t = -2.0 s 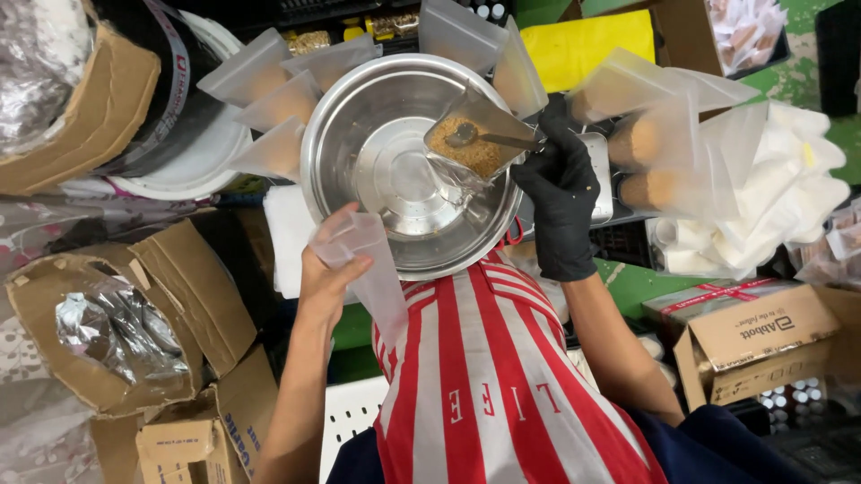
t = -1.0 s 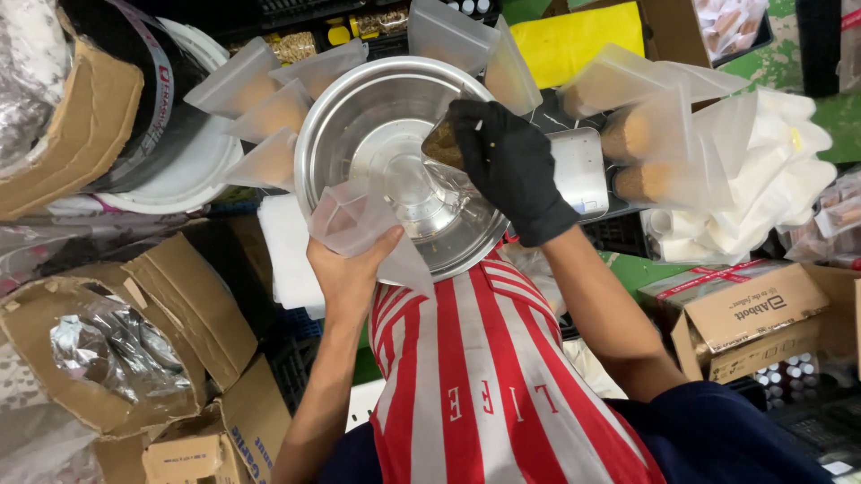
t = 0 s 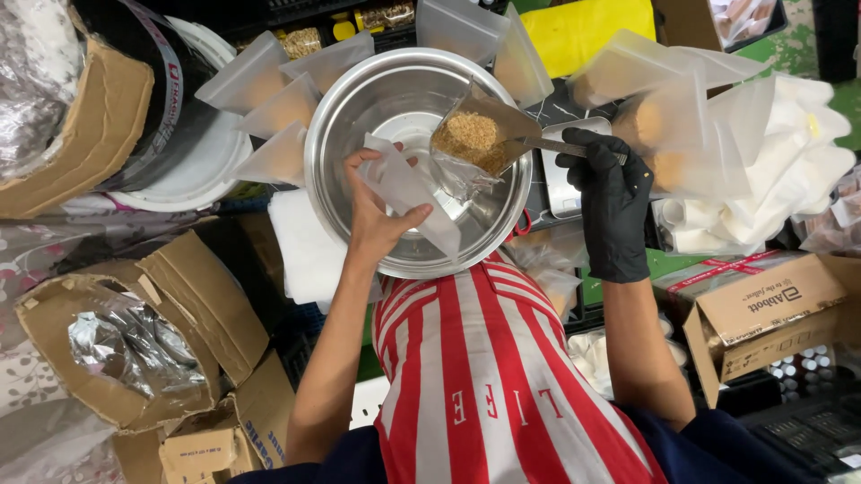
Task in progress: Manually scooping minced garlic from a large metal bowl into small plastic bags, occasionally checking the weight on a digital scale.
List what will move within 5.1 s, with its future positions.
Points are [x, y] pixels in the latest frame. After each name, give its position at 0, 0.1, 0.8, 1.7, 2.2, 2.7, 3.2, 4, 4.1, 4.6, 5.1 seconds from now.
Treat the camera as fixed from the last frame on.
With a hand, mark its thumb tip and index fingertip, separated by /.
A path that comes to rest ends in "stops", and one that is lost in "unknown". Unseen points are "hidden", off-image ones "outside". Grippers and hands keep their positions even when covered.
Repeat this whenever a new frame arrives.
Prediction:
small translucent plastic bag: [406, 191] [411, 197] [407, 173] [408, 168] [430, 169] [409, 167] [420, 164] [420, 171] [430, 171] [436, 164] [422, 157]
metal spoon: [525, 140] [527, 139] [545, 146] [526, 159] [483, 143] [524, 147] [528, 157] [522, 161] [523, 156] [526, 139] [544, 142]
left hand: [438, 210]/[380, 156] [439, 212]/[382, 159] [445, 200]/[359, 124] [440, 200]/[357, 124] [454, 203]/[417, 140] [438, 200]/[396, 133] [446, 197]/[397, 123] [453, 203]/[410, 131] [456, 205]/[415, 134] [462, 195]/[418, 125] [447, 192]/[399, 119]
right hand: [593, 143]/[574, 131] [597, 142]/[578, 130] [613, 150]/[594, 136] [580, 188]/[560, 169] [503, 145]/[489, 135] [589, 145]/[561, 134] [607, 164]/[581, 151] [554, 177]/[537, 168] [510, 162]/[499, 143] [585, 136]/[558, 133] [636, 142]/[601, 138]

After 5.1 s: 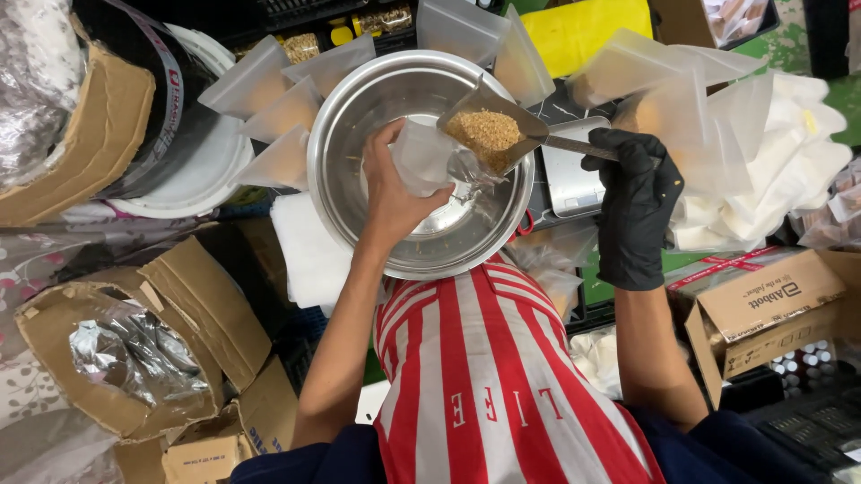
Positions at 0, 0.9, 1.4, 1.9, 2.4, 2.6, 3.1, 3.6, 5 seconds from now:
small translucent plastic bag: [424, 157] [425, 168] [443, 171] [426, 163] [429, 159] [434, 167] [429, 171] [449, 170] [442, 164]
metal spoon: [546, 140] [531, 162] [503, 146] [537, 143] [544, 145] [496, 167] [536, 148] [514, 140] [452, 180]
left hand: [449, 192]/[401, 120] [451, 191]/[408, 135] [468, 197]/[418, 137] [452, 193]/[409, 126] [446, 200]/[414, 120] [450, 209]/[424, 121] [458, 198]/[416, 138] [472, 201]/[428, 143] [469, 193]/[419, 125]
right hand: [639, 138]/[603, 134] [562, 175]/[542, 170] [547, 124]/[525, 127] [618, 142]/[589, 142] [642, 125]/[609, 133] [550, 144]/[533, 154] [577, 146]/[558, 148] [561, 118]/[533, 123] [477, 209]/[467, 202]

